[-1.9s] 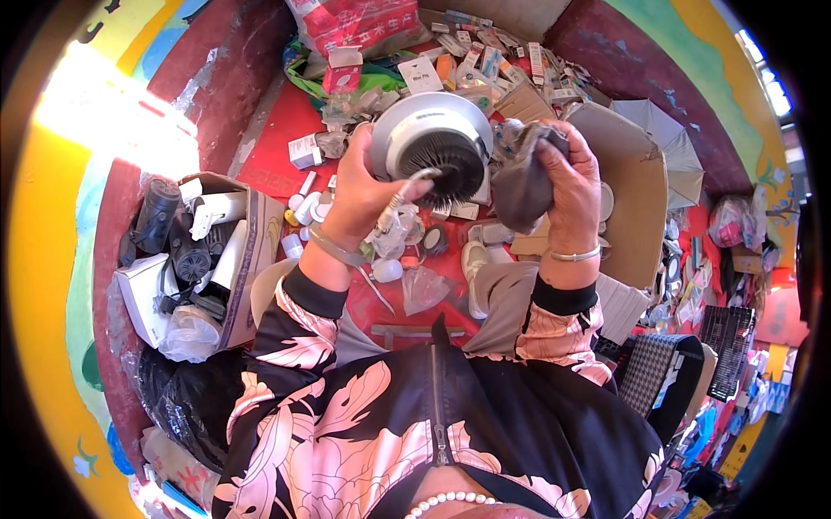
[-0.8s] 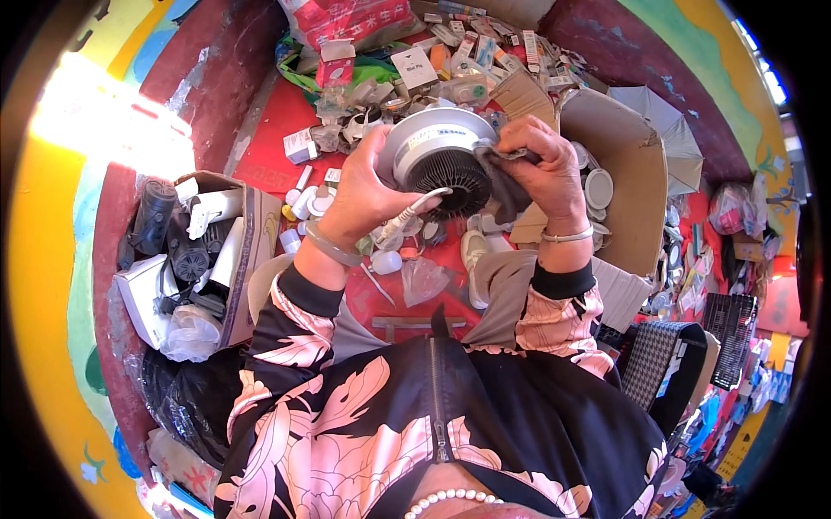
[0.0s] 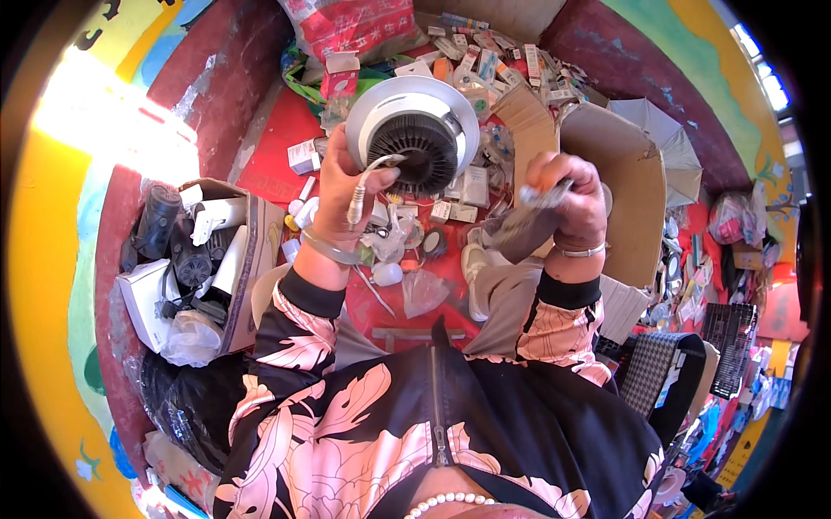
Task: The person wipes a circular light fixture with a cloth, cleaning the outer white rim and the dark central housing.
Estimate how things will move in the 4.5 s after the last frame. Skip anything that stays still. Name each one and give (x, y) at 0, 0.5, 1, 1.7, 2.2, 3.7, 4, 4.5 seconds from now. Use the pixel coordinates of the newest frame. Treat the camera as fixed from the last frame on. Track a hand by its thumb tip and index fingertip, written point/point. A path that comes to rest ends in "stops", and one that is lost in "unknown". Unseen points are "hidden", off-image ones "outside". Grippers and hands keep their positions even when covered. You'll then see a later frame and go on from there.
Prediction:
round white light fixture with black heat sink: (413, 135) (438, 157) (462, 215) (485, 220) (396, 116) (408, 130) (412, 133) (419, 142)
gray cleaning cloth: (525, 223) (503, 195) (490, 191) (546, 165) (513, 170) (487, 167) (498, 167) (491, 186)
left hand: (394, 175)/(375, 117) (429, 206)/(405, 130) (463, 247)/(456, 185) (476, 261)/(479, 188) (376, 161)/(357, 96) (397, 155)/(378, 116) (410, 163)/(383, 120) (434, 185)/(390, 131)
right hand: (553, 203)/(544, 190) (500, 158)/(514, 145) (501, 190)/(491, 178) (529, 206)/(531, 185) (519, 133)/(514, 117) (497, 128)/(495, 112) (504, 131)/(507, 118) (493, 161)/(478, 135)

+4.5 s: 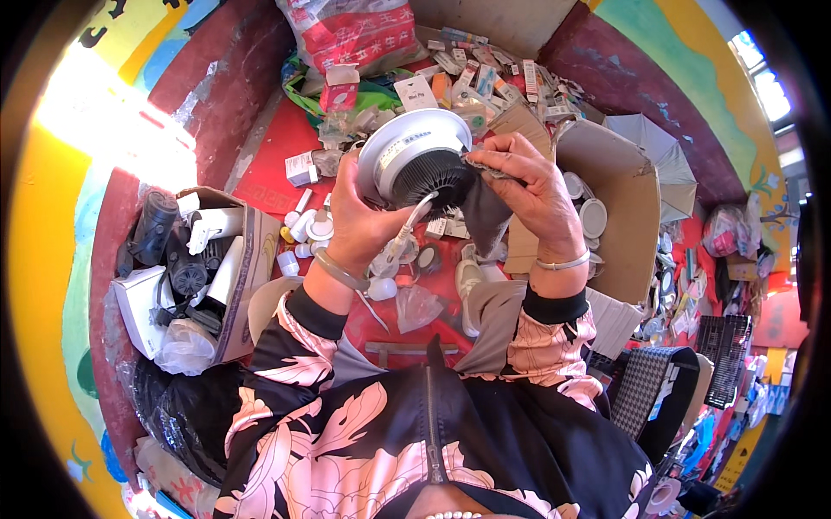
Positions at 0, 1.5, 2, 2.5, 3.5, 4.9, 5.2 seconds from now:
round white light fixture with black heat sink: (417, 162) (381, 145) (372, 145) (384, 142) (443, 219) (429, 153) (438, 178)
gray cleaning cloth: (487, 208) (499, 169) (531, 165) (503, 177) (503, 190) (497, 180) (512, 174)
left hand: (431, 206)/(388, 151) (340, 146)/(351, 131) (342, 143)/(348, 133) (346, 141)/(358, 128) (431, 258)/(436, 184) (424, 201)/(395, 133) (435, 223)/(409, 148)
right hand: (490, 182)/(475, 157) (535, 138)/(544, 137) (595, 159)/(579, 140) (467, 186)/(468, 161) (494, 191)/(478, 168) (495, 163)/(487, 140) (498, 172)/(491, 144)

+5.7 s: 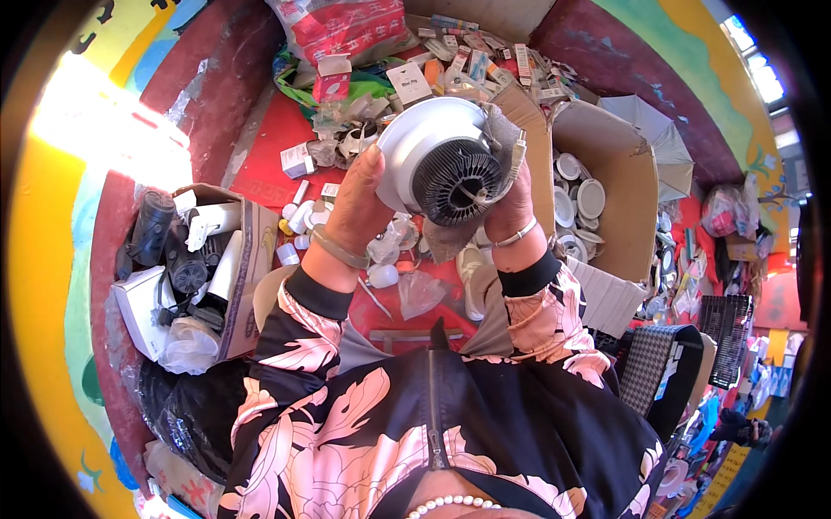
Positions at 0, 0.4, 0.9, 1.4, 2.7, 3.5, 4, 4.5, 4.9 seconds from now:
round white light fixture with black heat sink: (441, 158) (425, 151) (426, 168) (427, 166) (413, 159) (418, 163) (411, 174) (411, 172) (415, 160)
gray cleaning cloth: (501, 140) (502, 133) (486, 142) (483, 139) (497, 141) (490, 145) (480, 150) (491, 147) (509, 141)
left hand: (373, 147)/(413, 128) (361, 135)/(403, 125) (389, 156)/(414, 151) (378, 147)/(412, 146) (357, 133)/(394, 138) (368, 132)/(404, 132) (375, 136)/(404, 128) (371, 134)/(403, 130) (361, 133)/(393, 123)
right hand: (505, 132)/(479, 113) (499, 131)/(487, 115) (474, 150)/(466, 120) (478, 144)/(465, 118) (443, 157)/(451, 109) (487, 163)/(477, 122) (458, 174)/(456, 140) (466, 170)/(461, 142) (525, 142)/(518, 120)

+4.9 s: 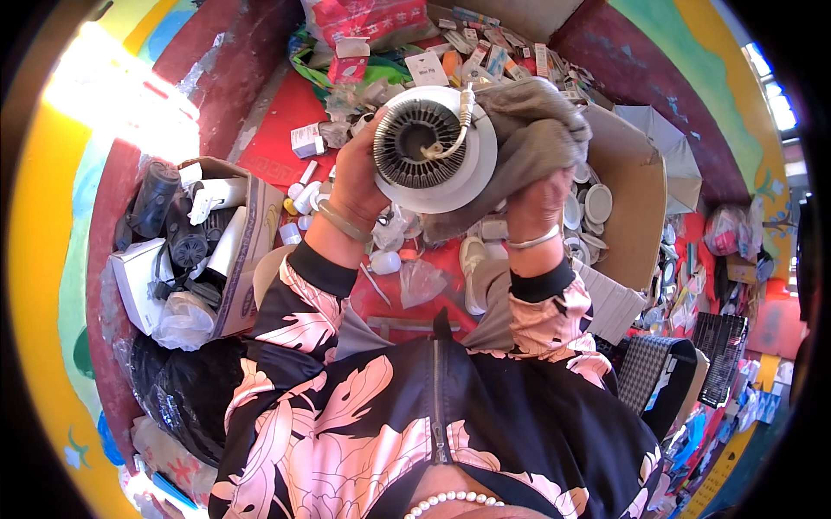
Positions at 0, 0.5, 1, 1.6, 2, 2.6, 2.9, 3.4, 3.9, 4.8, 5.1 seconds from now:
round white light fixture with black heat sink: (434, 147) (414, 145) (434, 159) (436, 162) (432, 166) (429, 159) (421, 174) (414, 196) (424, 169) (391, 128) (409, 133)
gray cleaning cloth: (531, 136) (505, 165) (518, 150) (518, 155) (512, 161) (511, 161) (549, 131) (473, 164) (505, 148) (464, 156) (483, 169)
left hand: (380, 114)/(413, 108) (350, 112)/(391, 97) (374, 124)/(410, 142) (379, 125)/(411, 142) (380, 126)/(417, 136) (379, 125)/(410, 132) (377, 140)/(399, 152) (391, 148)/(411, 165) (385, 127)/(413, 134) (331, 114)/(367, 95) (348, 113)/(386, 114)
right hand: (547, 138)/(541, 116) (508, 163)/(491, 119) (507, 151)/(494, 120) (512, 154)/(489, 121) (509, 159)/(488, 129) (514, 157)/(495, 124) (552, 128)/(547, 111) (475, 188)/(454, 170) (506, 140)/(492, 125) (466, 162)/(464, 135) (484, 156)/(488, 135)

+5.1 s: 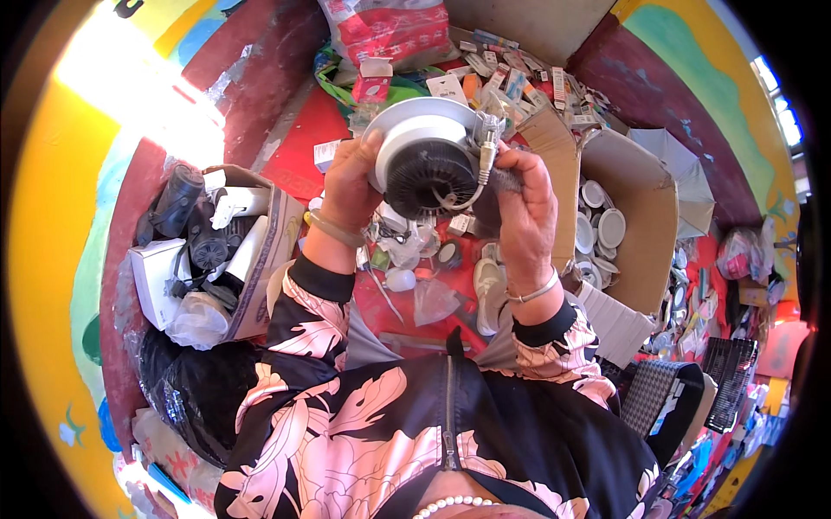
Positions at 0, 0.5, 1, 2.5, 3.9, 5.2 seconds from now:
round white light fixture with black heat sink: (428, 156) (448, 166) (440, 154) (444, 165) (387, 137) (406, 138)
gray cleaning cloth: (496, 192) (509, 174) (491, 189) (499, 149) (413, 147) (442, 155)
left hand: (373, 133)/(408, 136) (400, 142)/(426, 148) (385, 129)/(415, 126) (417, 141)/(433, 152) (373, 141)/(402, 134) (375, 142)/(397, 128)
right hand: (498, 180)/(501, 160) (519, 175)/(517, 138) (495, 173)/(503, 140) (528, 151)/(521, 134) (439, 183)/(431, 161) (441, 188)/(423, 156)

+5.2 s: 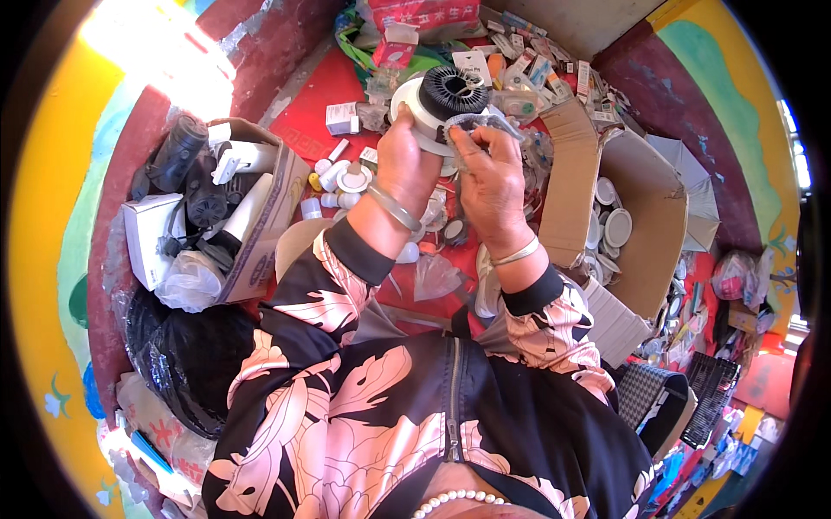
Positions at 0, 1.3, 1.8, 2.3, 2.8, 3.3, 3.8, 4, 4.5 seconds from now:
round white light fixture with black heat sink: (441, 106) (443, 103) (452, 103) (486, 123) (464, 92) (487, 109) (491, 152) (483, 149) (463, 98)
gray cleaning cloth: (483, 130) (478, 133) (514, 95) (544, 99) (515, 115) (550, 152) (559, 164) (554, 160) (460, 177)
left hand: (409, 105)/(433, 95) (406, 100)/(432, 87) (416, 100)/(441, 85) (445, 109)/(470, 98) (419, 96)/(446, 81) (421, 97)/(465, 85) (445, 111)/(473, 123) (436, 107)/(466, 120) (414, 91)/(437, 78)
right hand: (476, 163)/(464, 127) (470, 163)/(458, 130) (488, 144)/(501, 113) (537, 142)/(559, 97) (455, 166)/(478, 119) (557, 152)/(559, 119) (553, 152)/(534, 132) (552, 153)/(531, 133) (470, 167)/(458, 159)

